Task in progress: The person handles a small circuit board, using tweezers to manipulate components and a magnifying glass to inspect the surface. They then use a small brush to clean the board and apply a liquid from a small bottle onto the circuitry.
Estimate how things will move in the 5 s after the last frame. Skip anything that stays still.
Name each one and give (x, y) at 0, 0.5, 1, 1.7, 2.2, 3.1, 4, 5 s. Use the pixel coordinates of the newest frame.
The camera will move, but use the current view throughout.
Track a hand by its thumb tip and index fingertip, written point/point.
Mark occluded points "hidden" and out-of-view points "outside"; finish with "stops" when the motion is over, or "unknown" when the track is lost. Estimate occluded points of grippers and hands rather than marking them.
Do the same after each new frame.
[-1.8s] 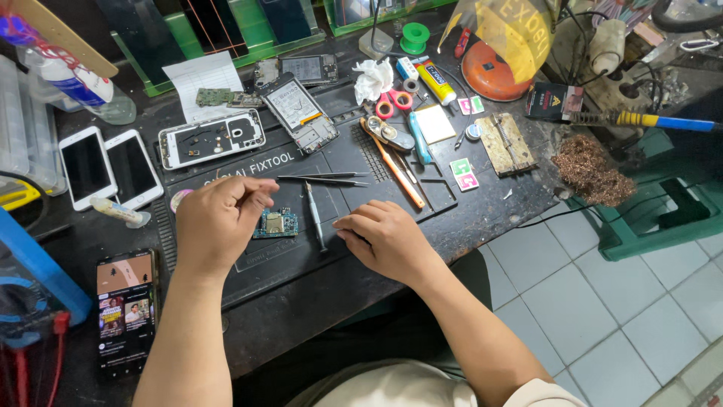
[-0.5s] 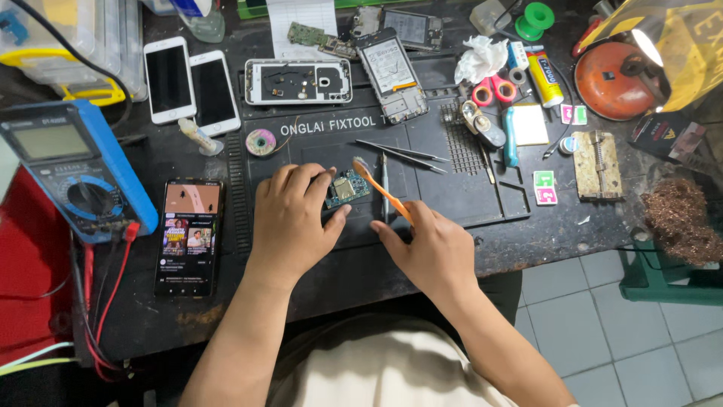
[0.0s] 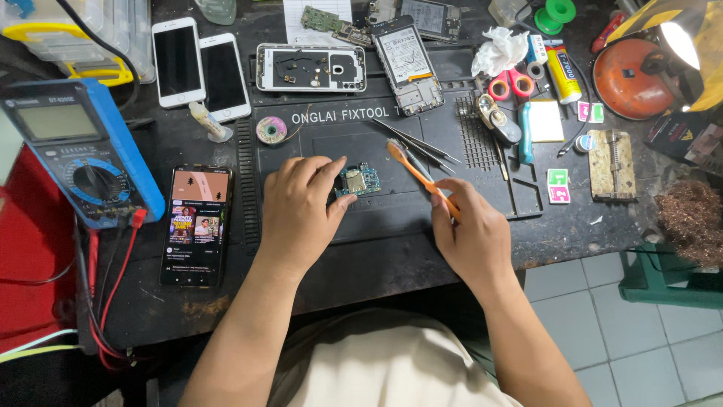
small blue circuit board: (358, 180) (375, 179) (383, 130) (381, 137) (381, 130) (383, 132) (382, 137) (358, 126)
orange toothbrush: (424, 179) (489, 135) stops
left hand: (352, 195)/(341, 162) (355, 184)/(353, 149) (366, 131)/(348, 91) (380, 138)/(359, 97) (371, 131)/(353, 96) (372, 138)/(360, 101) (369, 139)/(363, 110) (353, 134)/(351, 103)
right hand: (438, 200)/(438, 185) (404, 202)/(411, 153) (400, 152)/(407, 107) (406, 159)/(400, 123) (408, 152)/(403, 120) (408, 153)/(403, 118) (407, 162)/(404, 126) (481, 130)/(498, 108)

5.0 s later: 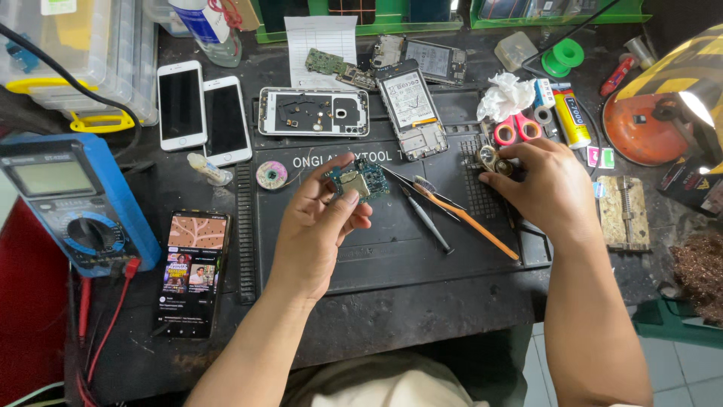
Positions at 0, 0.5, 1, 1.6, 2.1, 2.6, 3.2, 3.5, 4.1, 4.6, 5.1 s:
small blue circuit board: (358, 181) (358, 179) (368, 188) (372, 190) (374, 189) (374, 189) (374, 189) (374, 187) stops
folding magnifying loupe: (500, 164) (437, 146) (428, 185) (432, 194) (426, 188) (424, 191) (424, 189) (425, 189) (426, 188) (428, 188) (423, 182)
left hand: (352, 193)/(351, 158) (353, 193)/(340, 153) (385, 217)/(356, 162) (379, 214)/(351, 155) (380, 212)/(354, 155) (379, 213)/(351, 154) (378, 212)/(350, 156) stops
right hand: (485, 178)/(503, 155) (430, 164)/(445, 121) (408, 211)/(420, 171) (411, 221)/(430, 181) (405, 212)/(423, 175) (403, 217)/(418, 177) (404, 214)/(420, 175) (403, 214)/(419, 175) (404, 213)/(420, 174) (404, 213)/(420, 174) (403, 205)/(415, 167)

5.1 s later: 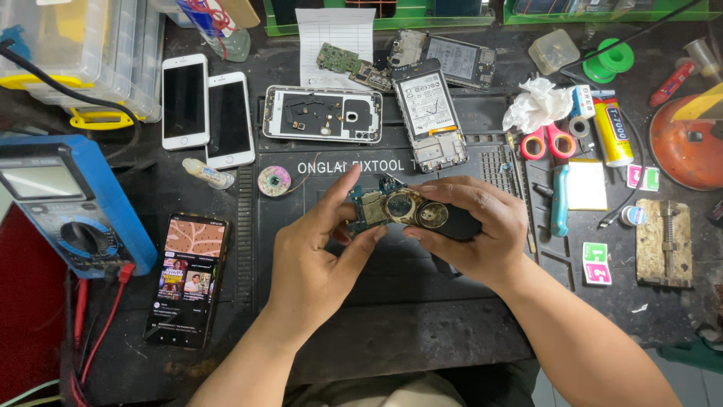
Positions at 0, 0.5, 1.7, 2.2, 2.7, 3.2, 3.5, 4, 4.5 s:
small blue circuit board: (377, 205) (376, 200) (378, 201) (377, 204) (377, 204) (386, 207) (373, 241) (363, 239) (363, 239)
folding magnifying loupe: (432, 214) (431, 213) (434, 217) (434, 216) (432, 216) (493, 169) (512, 189) (498, 195) (498, 200)
left hand: (379, 232)/(355, 169) (380, 228)/(355, 163) (375, 230)/(354, 167) (372, 231)/(357, 168) (377, 232)/(352, 165) (382, 239)/(368, 184) (372, 264)/(362, 223) (356, 288)/(335, 238) (325, 319)/(267, 255)
right hand: (409, 234)/(425, 192) (409, 235)/(424, 191) (410, 231)/(421, 192) (411, 230)/(423, 191) (409, 227)/(421, 191) (471, 187)/(488, 147) (509, 199)/(514, 173) (480, 200)/(504, 182) (486, 196)/(509, 182)

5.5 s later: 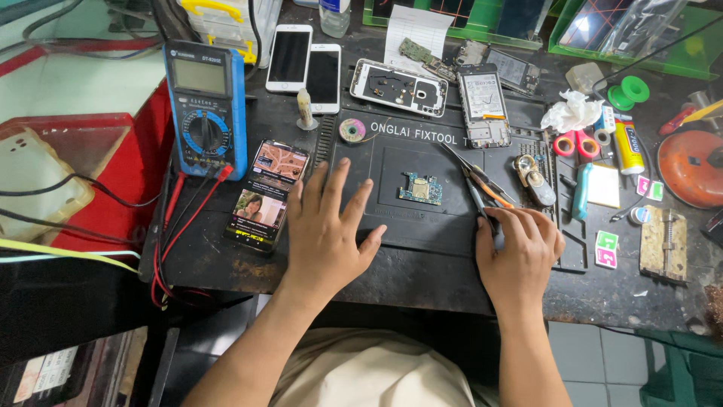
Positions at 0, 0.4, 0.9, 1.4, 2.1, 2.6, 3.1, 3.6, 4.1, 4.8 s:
gray pen-shaped tool: (479, 203) (522, 184) (547, 215) (470, 219) (482, 218) (480, 220) (480, 219) (481, 221) (480, 219) (502, 197)
left hand: (383, 228)/(368, 182) (381, 222)/(344, 178) (388, 228)/(369, 194) (420, 230)/(423, 229) (365, 223)/(324, 174) (369, 219)/(342, 171) (362, 226)/(327, 182) (368, 225)/(344, 179) (296, 258)/(260, 229) (381, 237)/(358, 201)
right hand: (483, 219)/(489, 210) (552, 207)/(541, 197) (572, 235)/(581, 228) (486, 219)/(507, 205) (507, 218)/(513, 226) (505, 220)/(511, 227) (506, 220)/(514, 227) (506, 221)/(513, 227) (504, 220)/(510, 227) (517, 206)/(525, 205)

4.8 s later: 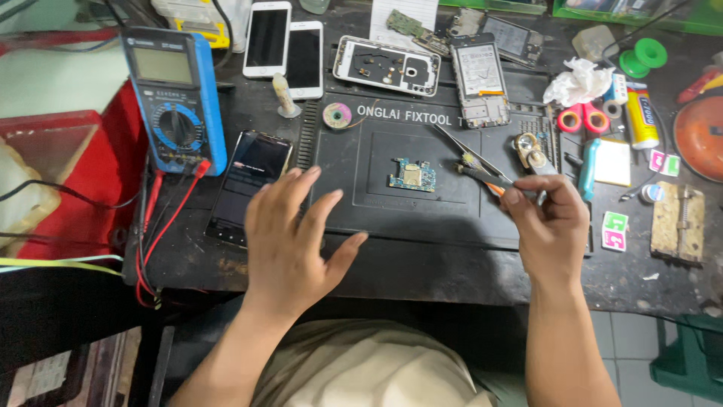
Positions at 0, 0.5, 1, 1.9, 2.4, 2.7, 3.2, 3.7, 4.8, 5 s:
gray pen-shaped tool: (497, 181) (501, 166) (534, 150) hidden hidden (514, 159) stops
metal tweezers: (469, 151) (469, 151) (469, 151) (484, 154) (494, 155) (466, 176) (479, 184) (488, 189) hidden hidden
small syringe of yellowish flux: (285, 96) (285, 96) (334, 98) (445, 104) (443, 121) (442, 124) (460, 139) (467, 150) (476, 168) (476, 168)
left hand: (361, 232)/(335, 195) (455, 189)/(451, 192) (321, 89)/(304, 60) (453, 113)/(460, 75) (443, 112)/(452, 91) (438, 113)/(448, 94) (465, 133)/(470, 114) (474, 146)/(477, 127) (487, 168)/(488, 145) (488, 169)/(490, 146)
right hand: (513, 190)/(521, 189) (531, 156)/(527, 156) (559, 147)/(569, 152) (466, 141)/(472, 145) (508, 183)/(498, 162) (474, 191)/(467, 179) (479, 190)/(479, 186) (481, 196)/(480, 193) stops

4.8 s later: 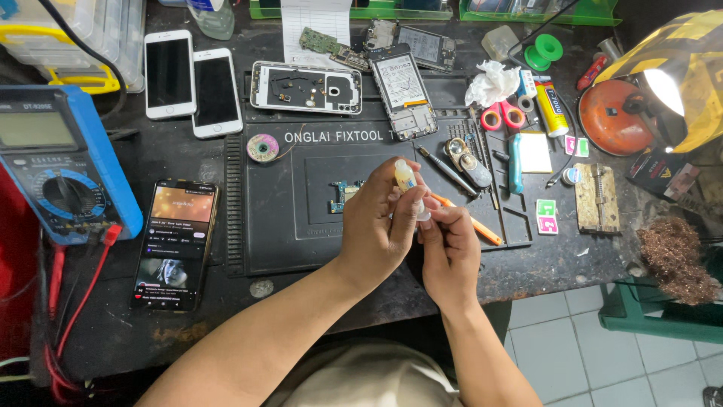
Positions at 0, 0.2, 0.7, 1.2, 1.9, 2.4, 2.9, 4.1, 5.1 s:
metal tweezers: hidden hidden hidden (529, 221) (482, 215) (477, 216) (480, 215) (439, 221) (423, 215)
small syringe of yellowish flux: (410, 188) (410, 187) (411, 187) (373, 163) (383, 189) (387, 189) (389, 190) (318, 186) (312, 186)
left hand: (418, 191)/(416, 167) (419, 192)/(417, 168) (420, 193)/(417, 169) (377, 171)/(392, 143) (427, 183)/(393, 202) (431, 182)/(398, 202) (432, 184)/(400, 205) (327, 184)/(325, 165) (324, 192)/(315, 172)
right hand: (423, 216)/(422, 213) (422, 217)/(422, 215) (424, 218)/(424, 216) (509, 223)/(507, 208) (472, 205)/(485, 211) (466, 209)/(479, 213) (466, 208)/(477, 211) (414, 211)/(423, 215) (402, 208)/(408, 214)

